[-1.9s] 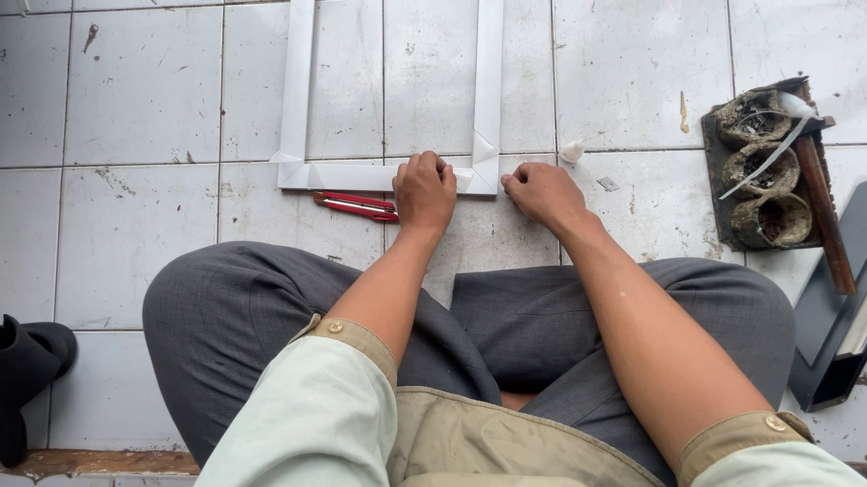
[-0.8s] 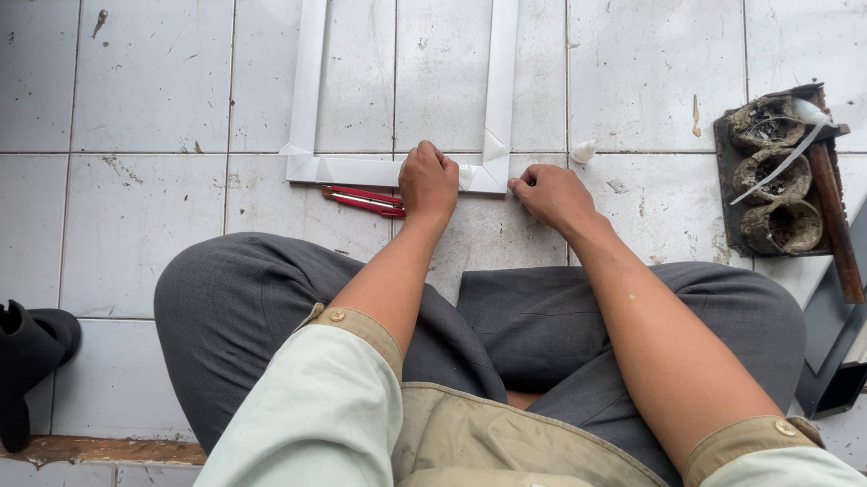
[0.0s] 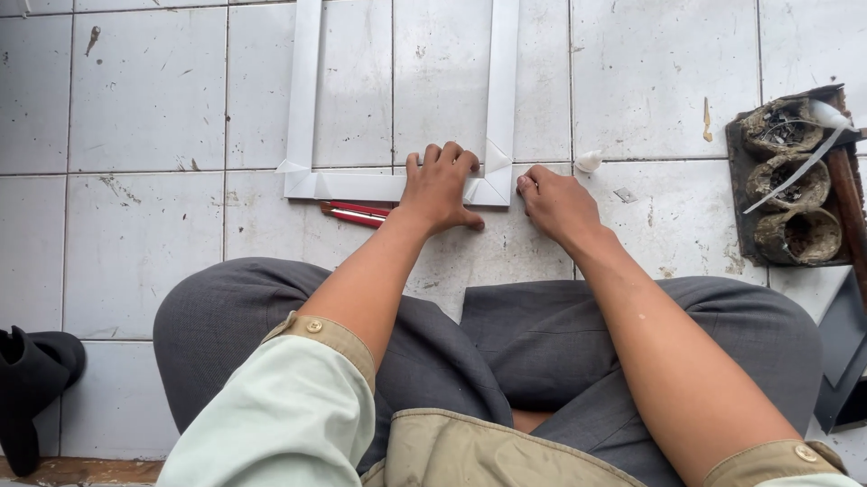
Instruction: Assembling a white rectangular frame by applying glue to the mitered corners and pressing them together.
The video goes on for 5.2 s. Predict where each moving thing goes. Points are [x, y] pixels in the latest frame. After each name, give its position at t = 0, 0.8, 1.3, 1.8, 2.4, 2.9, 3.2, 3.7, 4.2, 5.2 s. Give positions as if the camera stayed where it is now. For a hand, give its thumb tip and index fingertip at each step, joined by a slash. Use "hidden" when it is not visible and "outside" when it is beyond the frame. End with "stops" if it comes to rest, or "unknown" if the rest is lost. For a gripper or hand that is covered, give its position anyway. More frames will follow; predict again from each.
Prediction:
small white glue bottle: [588, 162] [588, 162] [588, 162] [588, 162] [588, 162] [588, 162] [588, 162] [567, 166] [529, 211] [521, 213]
left hand: [480, 225]/[473, 169] [487, 214]/[479, 180] [487, 212]/[480, 181] [486, 211]/[480, 181] [490, 211]/[512, 176] [488, 210]/[513, 176] [481, 203]/[503, 168] stops
right hand: [528, 179]/[528, 193] [515, 185]/[521, 197] [515, 185]/[521, 197] [513, 186]/[521, 197] [510, 185]/[519, 209] [537, 225]/[545, 230] [627, 179]/[621, 195] [558, 175]/[558, 162] [530, 228]/[542, 216] [519, 227]/[538, 222]

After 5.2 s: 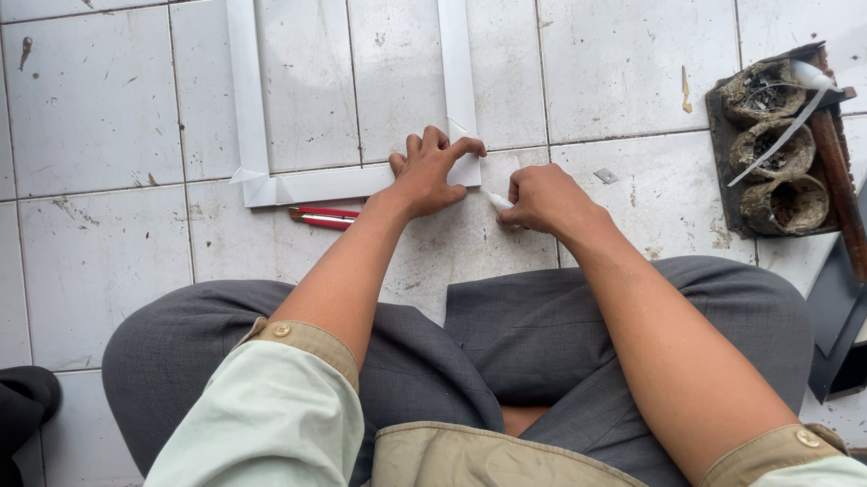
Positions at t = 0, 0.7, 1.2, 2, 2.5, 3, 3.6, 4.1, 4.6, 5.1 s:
small white glue bottle: [500, 202] [500, 201] [498, 199] [500, 199] [518, 198] [571, 147] stops
right hand: [500, 217]/[519, 209] [497, 215]/[518, 208] [497, 214]/[518, 208] [500, 213]/[519, 207] [526, 218]/[536, 209] [565, 163]/[583, 141] [479, 201]/[493, 181] [499, 197]/[495, 165] [510, 196]/[512, 217] [511, 197]/[511, 219]

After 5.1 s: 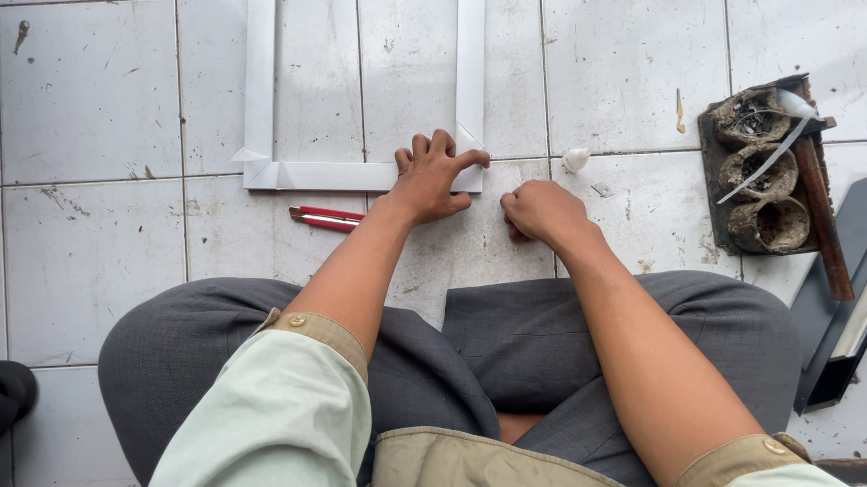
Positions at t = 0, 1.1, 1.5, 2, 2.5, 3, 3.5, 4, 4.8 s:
left hand: [460, 197]/[482, 166] [466, 198]/[483, 165] [474, 196]/[477, 178] [491, 217]/[482, 176] [492, 188]/[479, 174] [481, 197]/[478, 183] [457, 197]/[448, 163] [421, 191]/[427, 163] [411, 183]/[448, 161]
right hand: [512, 204]/[510, 225] [502, 215]/[509, 228] [503, 212]/[508, 228] [502, 211]/[507, 227] [504, 206]/[507, 228] [506, 207]/[509, 228] [510, 209]/[509, 229] [507, 185]/[497, 193] [488, 155]/[502, 160]

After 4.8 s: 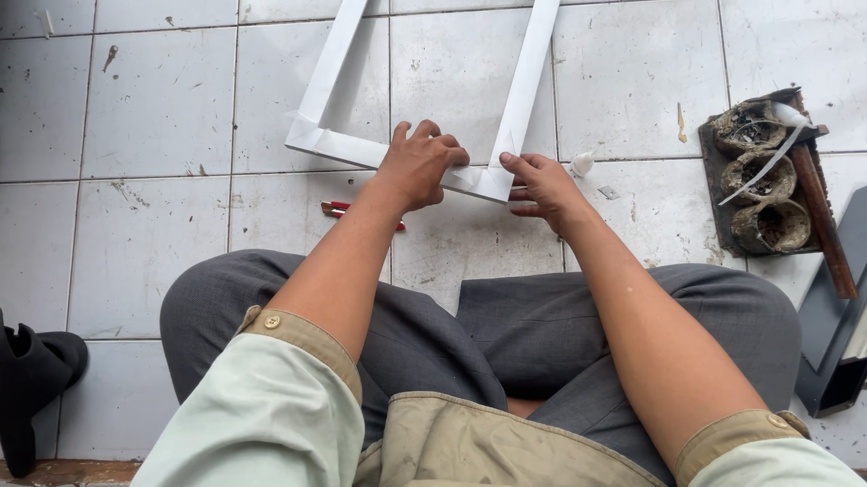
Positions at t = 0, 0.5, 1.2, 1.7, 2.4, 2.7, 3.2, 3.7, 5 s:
white rectangular frame: [382, 157] [365, 129] [382, 112] [380, 98] outside outside outside [405, 17] [441, 44]
small white glue bottle: [581, 165] [581, 165] hidden hidden hidden hidden hidden hidden [549, 130]
left hand: [429, 181]/[462, 162] [431, 124]/[407, 171] [465, 135]/[391, 136] [453, 126]/[398, 125] [461, 90]/[415, 22] [462, 88]/[413, 15] [475, 140]/[434, 24] [500, 156]/[481, 91] [483, 184]/[482, 143]
right hand: [498, 154]/[512, 163] [496, 137]/[496, 162] [493, 124]/[492, 132] [506, 111]/[495, 127] [510, 131]/[515, 100] [507, 134]/[515, 106] [508, 137]/[520, 110] [493, 150]/[508, 124] [529, 146]/[526, 134]

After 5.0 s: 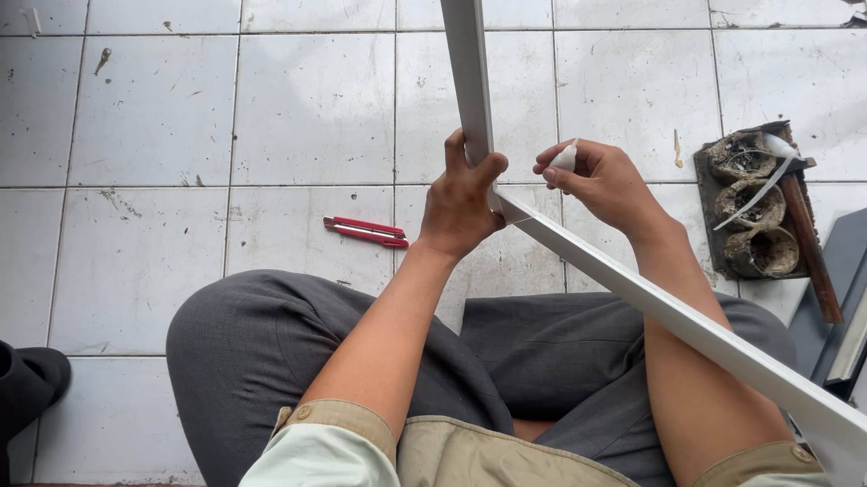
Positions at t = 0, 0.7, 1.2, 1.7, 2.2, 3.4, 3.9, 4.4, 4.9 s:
white rectangular frame: [470, 78] [468, 82] [470, 84] [471, 83] [470, 84] [467, 81] [448, 80] [446, 76] [439, 71]
small white glue bottle: [564, 160] [552, 183] [548, 181] [546, 182] [544, 180] [565, 169] [593, 167] [583, 186] [583, 186]
left hand: [495, 209]/[498, 171] [501, 204]/[501, 168] [502, 206]/[503, 170] [502, 206]/[503, 170] [501, 207]/[502, 169] [497, 210]/[500, 171] [493, 205]/[490, 166] [490, 204]/[489, 164] [490, 200]/[485, 159]
right hand: [544, 174]/[541, 162] [531, 202]/[527, 190] [528, 202]/[525, 190] [524, 201]/[523, 190] [527, 199]/[524, 191] [541, 186]/[541, 178] [581, 180]/[584, 164] [612, 198]/[612, 160] [505, 236]/[521, 150]

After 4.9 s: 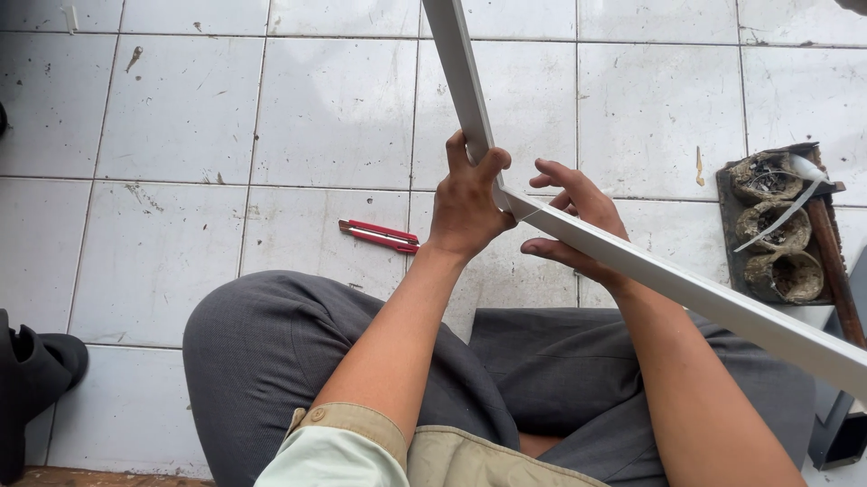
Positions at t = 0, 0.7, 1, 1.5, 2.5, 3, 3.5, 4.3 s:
white rectangular frame: [461, 78] [464, 80] [459, 80] [479, 73] [479, 78] [478, 88] [478, 85] [482, 76]
left hand: [506, 208]/[502, 168] [501, 206]/[502, 165] [507, 207]/[502, 161] [527, 151]/[464, 90] [515, 145]/[503, 143] [513, 146]/[501, 148] [516, 147]/[503, 145] [513, 142]/[508, 139]
right hand: [520, 245]/[540, 161] [525, 225]/[527, 190] [528, 216]/[535, 203] [564, 198]/[566, 181] [589, 173]/[605, 188] [591, 163]/[599, 179] [594, 175]/[596, 181] [593, 175]/[596, 174]

